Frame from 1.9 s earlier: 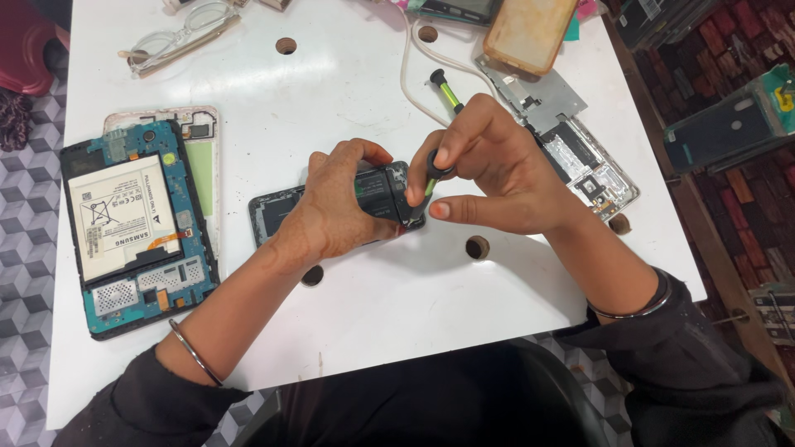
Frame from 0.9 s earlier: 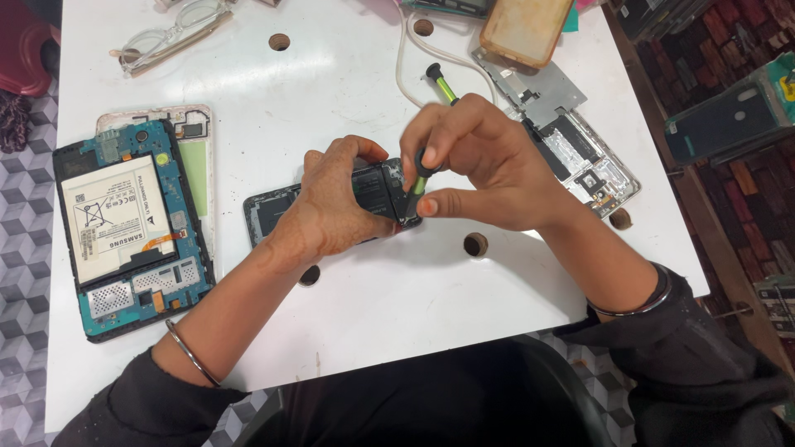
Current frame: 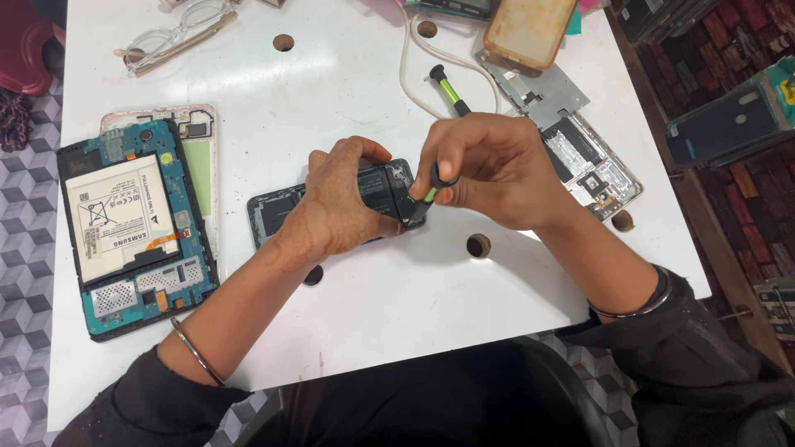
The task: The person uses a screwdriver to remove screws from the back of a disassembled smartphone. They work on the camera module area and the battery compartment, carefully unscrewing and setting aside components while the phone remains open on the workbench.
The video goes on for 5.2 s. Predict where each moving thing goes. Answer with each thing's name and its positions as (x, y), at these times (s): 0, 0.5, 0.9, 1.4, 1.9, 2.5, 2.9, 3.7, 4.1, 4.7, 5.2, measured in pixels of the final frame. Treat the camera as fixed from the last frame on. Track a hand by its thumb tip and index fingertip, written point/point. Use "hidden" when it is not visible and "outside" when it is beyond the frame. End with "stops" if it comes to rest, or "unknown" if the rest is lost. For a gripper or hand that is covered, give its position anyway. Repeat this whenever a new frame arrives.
green and black screwdriver: (429, 196) (427, 180) (455, 132) (431, 140) (472, 100) (453, 84) (386, 134) (371, 147) (364, 163) (359, 177) (376, 204)
black opened smartphone: (337, 207) (337, 209) (337, 208) (337, 209) (377, 205) (402, 196) (394, 201) stops
left hand: (404, 238)/(383, 165) (404, 238)/(379, 163) (394, 236)/(395, 173) (384, 246)/(380, 161) (369, 250)/(375, 170) (352, 191)/(359, 159) (347, 190)/(350, 168) (337, 193)/(338, 173) (342, 198)/(338, 178) stops
right hand: (433, 198)/(445, 179) (426, 181)/(441, 144) (461, 106)/(473, 45) (431, 138)/(447, 95) (464, 91)/(488, 65) (436, 107)/(482, 22) (373, 135)/(414, 74) (360, 192)/(372, 70) (358, 212)/(354, 89) (358, 228)/(342, 114) (381, 227)/(381, 176)

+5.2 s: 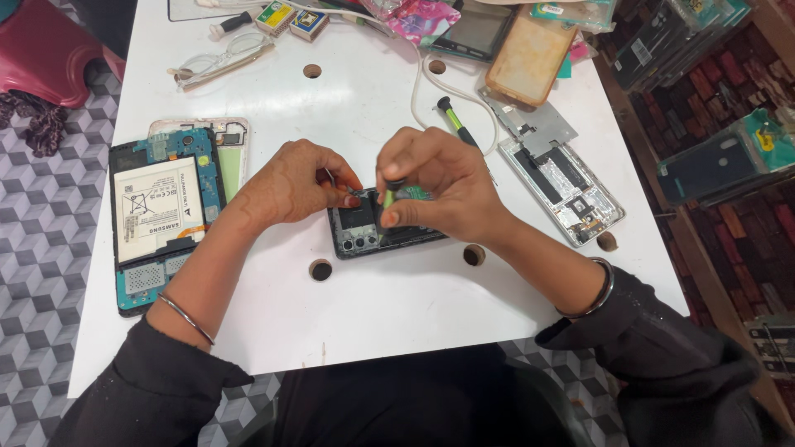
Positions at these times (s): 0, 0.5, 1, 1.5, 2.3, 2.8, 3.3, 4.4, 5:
green and black screwdriver: (388, 202) (390, 220) (384, 194) (377, 195) (371, 203) (361, 218) (365, 220) (380, 207) (378, 207)
left hand: (353, 205)/(354, 190) (352, 207)/(354, 190) (350, 205)/(346, 187) (349, 206)/(352, 190) (358, 246)/(356, 202) (354, 246)/(366, 211) (358, 262)/(365, 221) (368, 264)/(362, 227) (367, 267)/(361, 227)
right hand: (391, 223)/(394, 179) (399, 237)/(407, 216) (390, 189)/(387, 158) (380, 201)/(387, 151) (372, 227)/(369, 171) (369, 258)/(358, 202) (367, 243)/(358, 191) (383, 224)/(379, 175) (380, 226)/(378, 177)

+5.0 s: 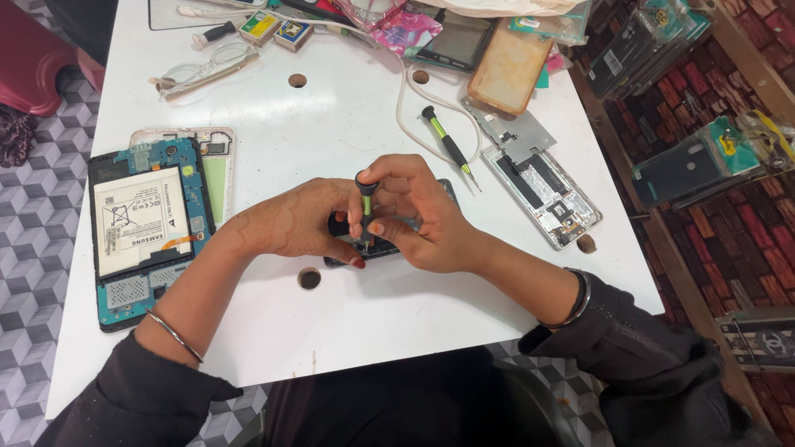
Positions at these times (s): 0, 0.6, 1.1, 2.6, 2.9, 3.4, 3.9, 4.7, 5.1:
green and black screwdriver: (366, 211) (366, 210) (363, 216) (356, 218) (355, 218) (356, 222) (354, 227) (358, 225) (352, 229)
left hand: (356, 270)/(349, 231) (355, 268)/(348, 230) (359, 271)/(359, 236) (358, 263)/(362, 220) (357, 264)/(362, 222) (362, 263)/(367, 232) (358, 266)/(361, 235) (363, 262)/(364, 230) (357, 263)/(362, 227)
right hand: (368, 230)/(366, 182) (369, 229)/(367, 180) (359, 242)/(358, 194) (363, 236)/(352, 205) (363, 223)/(352, 201) (357, 244)/(353, 210) (362, 259)/(356, 216) (356, 244)/(352, 211) (361, 237)/(343, 211)

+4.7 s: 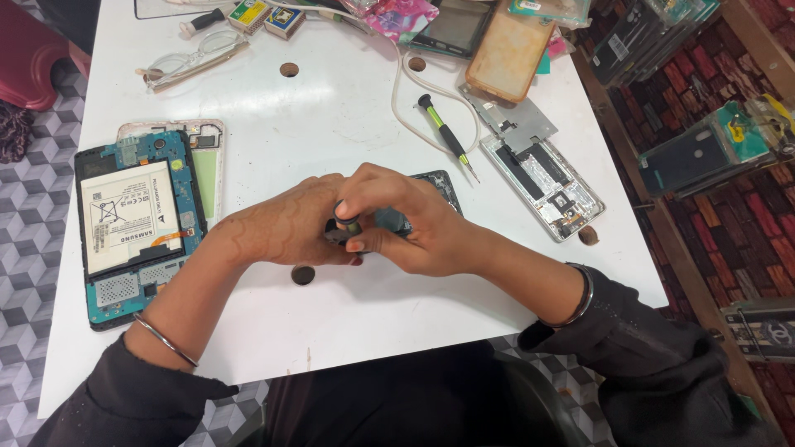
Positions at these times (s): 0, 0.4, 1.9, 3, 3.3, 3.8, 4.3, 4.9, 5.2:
green and black screwdriver: (352, 227) (345, 231) (341, 234) (355, 222) (370, 200) (383, 172) (389, 170) (389, 169) (379, 191)
left hand: (359, 263)/(361, 230) (353, 264)/(359, 227) (355, 264)/(360, 228) (355, 261)/(351, 234) (354, 251)/(348, 243) (348, 246)/(348, 248) (352, 247)/(348, 244) (350, 268)/(359, 250) (349, 267)/(359, 252)
right hand: (350, 246)/(344, 213) (355, 239)/(335, 213) (350, 252)/(335, 229) (364, 230)/(358, 204) (375, 210)/(389, 164) (382, 187)/(407, 142) (388, 181)/(416, 135) (388, 182)/(415, 137) (382, 202)/(400, 151)

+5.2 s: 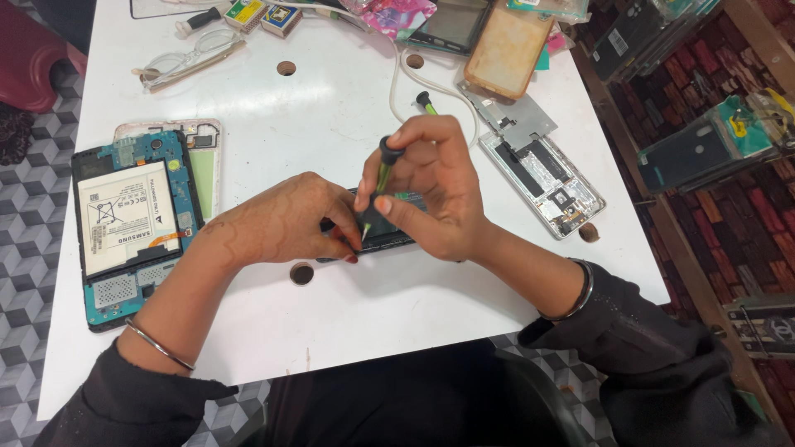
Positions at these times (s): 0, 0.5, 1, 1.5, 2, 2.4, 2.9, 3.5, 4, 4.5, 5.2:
green and black screwdriver: (379, 189) (377, 198) (383, 196) (384, 196) (383, 195) (384, 191) (383, 192) (385, 192) (384, 193) (370, 203) (370, 204)
left hand: (349, 265)/(359, 250) (345, 245)/(353, 243) (344, 244)/(352, 244) (341, 244)/(361, 242) (352, 232)/(361, 226) (358, 250)/(365, 238) (350, 237)/(350, 239) (344, 244)/(362, 237) (339, 239)/(359, 235) (358, 234)/(349, 218) (354, 232)/(350, 218)
right hand: (381, 200)/(399, 148) (381, 209)/(396, 158) (387, 206)/(401, 155) (387, 205)/(400, 155) (386, 205)/(399, 156) (386, 200)/(404, 155) (386, 199)/(401, 155) (389, 200)/(401, 150) (386, 200)/(402, 153) (371, 212)/(381, 173) (371, 212)/(381, 174)

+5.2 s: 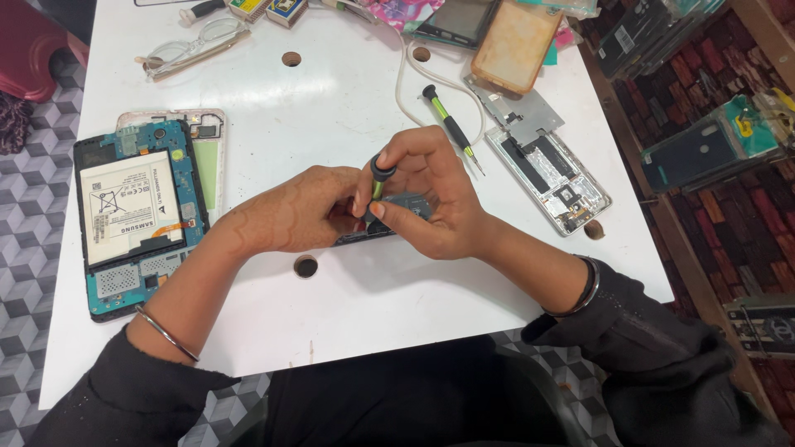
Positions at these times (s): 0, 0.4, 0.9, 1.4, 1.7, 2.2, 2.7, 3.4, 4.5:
green and black screwdriver: (376, 197) (377, 196) (380, 194) (378, 196) (378, 196) (371, 200) (363, 202) (360, 210) (371, 193)
left hand: (357, 226)/(354, 212) (353, 226)/(354, 214) (351, 227)/(356, 218) (350, 226)/(357, 218) (348, 226)/(359, 219) (347, 229)/(365, 219) (358, 259)/(351, 227) (352, 247)/(358, 233) (362, 241)/(351, 224)
right hand: (377, 205)/(388, 167) (377, 205)/(391, 166) (382, 202)/(396, 160) (379, 207)/(391, 166) (379, 207)/(391, 168) (372, 221)/(381, 176) (371, 216)/(365, 184) (361, 236)/(356, 200) (379, 195)/(367, 170)

